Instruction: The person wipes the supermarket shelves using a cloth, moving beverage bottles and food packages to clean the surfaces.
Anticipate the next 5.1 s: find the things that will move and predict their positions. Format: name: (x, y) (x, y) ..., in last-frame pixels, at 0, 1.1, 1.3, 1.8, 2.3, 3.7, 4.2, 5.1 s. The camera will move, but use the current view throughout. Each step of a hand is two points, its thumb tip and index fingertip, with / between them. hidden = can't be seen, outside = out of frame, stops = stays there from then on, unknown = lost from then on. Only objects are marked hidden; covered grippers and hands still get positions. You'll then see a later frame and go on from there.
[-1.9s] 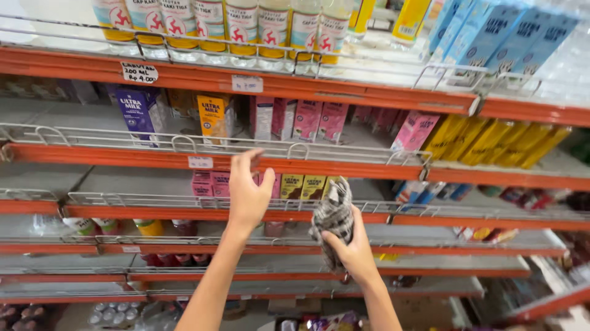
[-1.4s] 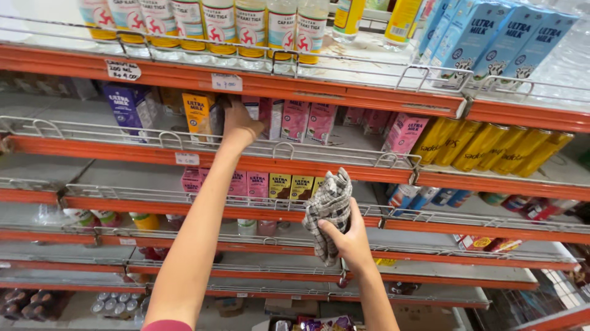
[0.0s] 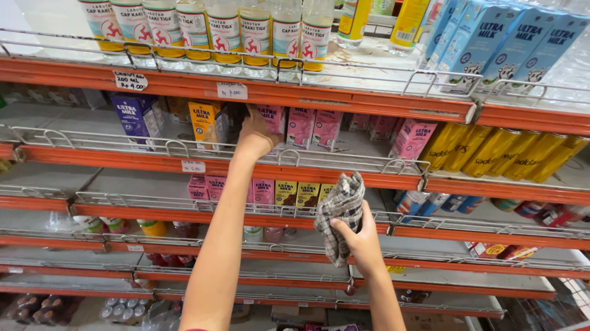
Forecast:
checkered cloth: (340, 213) (271, 168) (274, 160) (273, 159) (275, 160) (274, 160) (304, 173) (261, 167)
pink Ultra Milk carton: (326, 129) (326, 129) (327, 131) (331, 133) (328, 136) (341, 137) (350, 135) (349, 136)
left hand: (285, 137)/(243, 100) (279, 171)/(267, 149) (279, 160)/(265, 134) (279, 156)/(272, 130) (280, 155)/(274, 132) (280, 157)/(271, 130) (318, 162)/(318, 151) (269, 160)/(264, 137)
right hand: (333, 221)/(341, 201) (334, 140)/(352, 121) (327, 134)/(345, 114) (335, 127)/(346, 113) (326, 127)/(327, 119) (341, 138)/(337, 132) (352, 135)/(344, 136) (353, 136)/(347, 132)

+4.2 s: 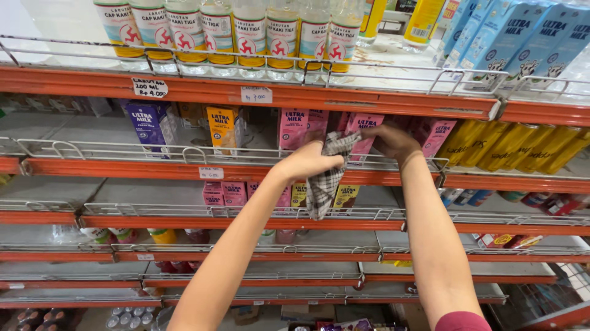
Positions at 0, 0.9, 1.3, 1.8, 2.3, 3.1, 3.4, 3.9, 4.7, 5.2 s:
checkered cloth: (325, 175) (282, 170) (282, 169) (293, 177) (345, 165) (342, 165) (293, 171) (288, 174) (280, 168) (275, 165)
pink Ultra Milk carton: (362, 133) (361, 134) (360, 133) (362, 133) (370, 131) (361, 129) (353, 134) (356, 130) (347, 124) (341, 124)
left hand: (340, 163)/(338, 151) (292, 163)/(282, 139) (289, 160)/(282, 133) (302, 163)/(295, 138) (349, 145)/(315, 128) (350, 150)/(349, 151) (299, 161)/(290, 144) (293, 159)/(284, 137) (283, 152)/(277, 127) (280, 151)/(277, 129)
right hand: (365, 133)/(356, 134) (366, 133)/(359, 129) (367, 136)/(356, 119) (368, 135)/(361, 124) (370, 136)/(358, 118) (361, 131)/(350, 121) (357, 132)/(351, 125) (339, 139)/(362, 132) (306, 142)/(335, 126) (318, 139)/(337, 122)

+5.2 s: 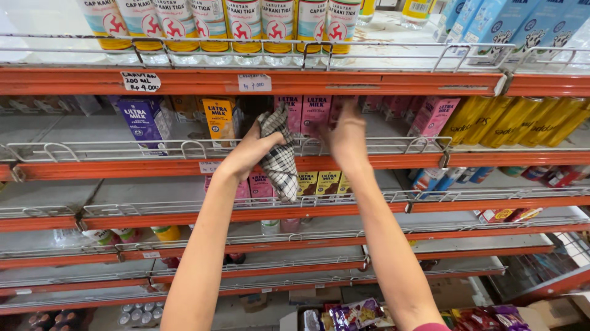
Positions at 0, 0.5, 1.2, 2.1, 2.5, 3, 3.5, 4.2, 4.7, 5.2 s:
checkered cloth: (277, 154) (283, 152) (293, 172) (365, 157) (151, 157) (85, 167) (159, 222) (239, 216) (217, 218) (178, 228)
pink Ultra Milk carton: (342, 109) (347, 110) (341, 122) stops
left hand: (282, 140)/(277, 117) (286, 141)/(276, 115) (303, 167)/(285, 141) (166, 217)/(169, 201) (68, 179)/(38, 139) (40, 186)/(35, 140) (89, 239)/(89, 206) (112, 230)/(107, 204) stops
right hand: (320, 126)/(338, 106) (332, 110)/(353, 100) (336, 154)/(361, 123) (341, 172)/(357, 154) (157, 190)/(144, 164) (95, 199)/(69, 171) (150, 243)/(146, 224) (224, 229)/(231, 214) (209, 241)/(213, 220) (180, 250)/(179, 230)

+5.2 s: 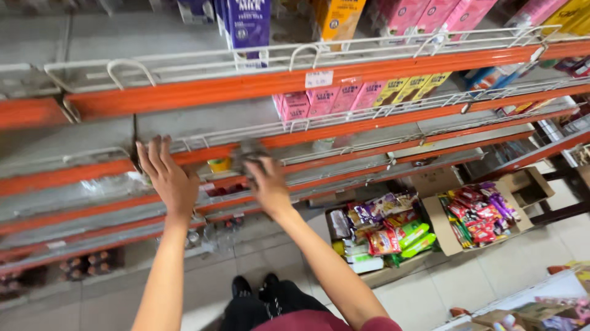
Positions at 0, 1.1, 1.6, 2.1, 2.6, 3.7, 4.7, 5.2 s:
checkered cloth: (251, 157) (305, 142) (243, 153) (198, 158) (225, 161) (195, 135) (190, 127) (207, 189)
left hand: (180, 170)/(166, 141) (190, 170)/(166, 142) (176, 178)/(162, 142) (171, 178)/(163, 143) (178, 176)/(161, 145) (147, 154)/(147, 141) (177, 156)/(148, 124) (190, 170)/(188, 164)
right hand: (258, 179)/(255, 158) (298, 162)/(301, 145) (241, 170)/(247, 148) (195, 172)/(202, 149) (222, 171)/(227, 154) (190, 137)/(201, 124) (189, 118)/(201, 119) (219, 189)/(224, 170)

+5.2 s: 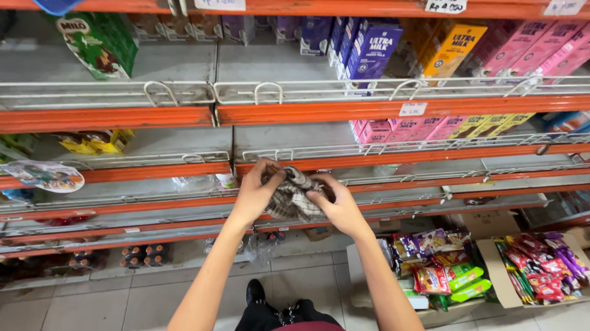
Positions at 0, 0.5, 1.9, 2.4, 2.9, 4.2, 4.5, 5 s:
checkered cloth: (295, 194) (317, 213) (298, 215) (305, 203) (300, 206) (288, 153) (282, 139) (287, 138)
left hand: (284, 175)/(280, 170) (317, 235)/(321, 209) (286, 202)/(289, 185) (299, 206)/(297, 197) (303, 208)/(293, 193) (228, 158)/(227, 140) (227, 156)/(223, 143) (227, 156)/(222, 142)
right hand: (308, 196)/(310, 180) (329, 209)/(325, 198) (330, 220)/(334, 203) (320, 202)/(314, 197) (327, 198)/(331, 183) (289, 159)/(298, 142) (283, 139)/(294, 128) (266, 134)/(284, 156)

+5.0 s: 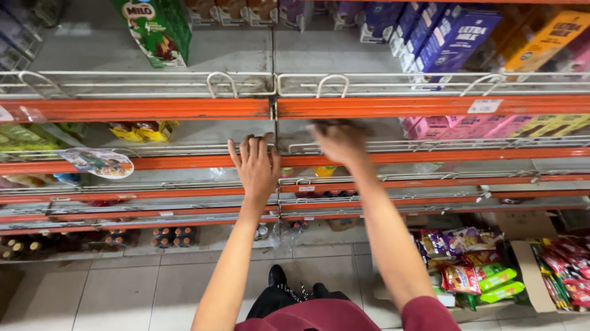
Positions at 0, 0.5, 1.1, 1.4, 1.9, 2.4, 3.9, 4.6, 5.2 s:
checkered cloth: (334, 130) (357, 126) (350, 127) (348, 129) (314, 128) (290, 136) (342, 71) (339, 66) (335, 81)
left hand: (274, 148)/(269, 133) (272, 151)/(267, 132) (273, 151)/(268, 133) (272, 154)/(267, 134) (273, 152)/(269, 132) (273, 156)/(269, 133) (231, 95)/(230, 62) (235, 97)/(230, 66) (109, 102)/(70, 60)
right hand: (312, 125)/(328, 148) (330, 127)/(342, 144) (322, 131)/(334, 143) (326, 130)/(340, 137) (296, 131)/(316, 142) (287, 134)/(298, 137) (295, 66)/(318, 55) (301, 94)/(305, 65) (293, 109)/(301, 80)

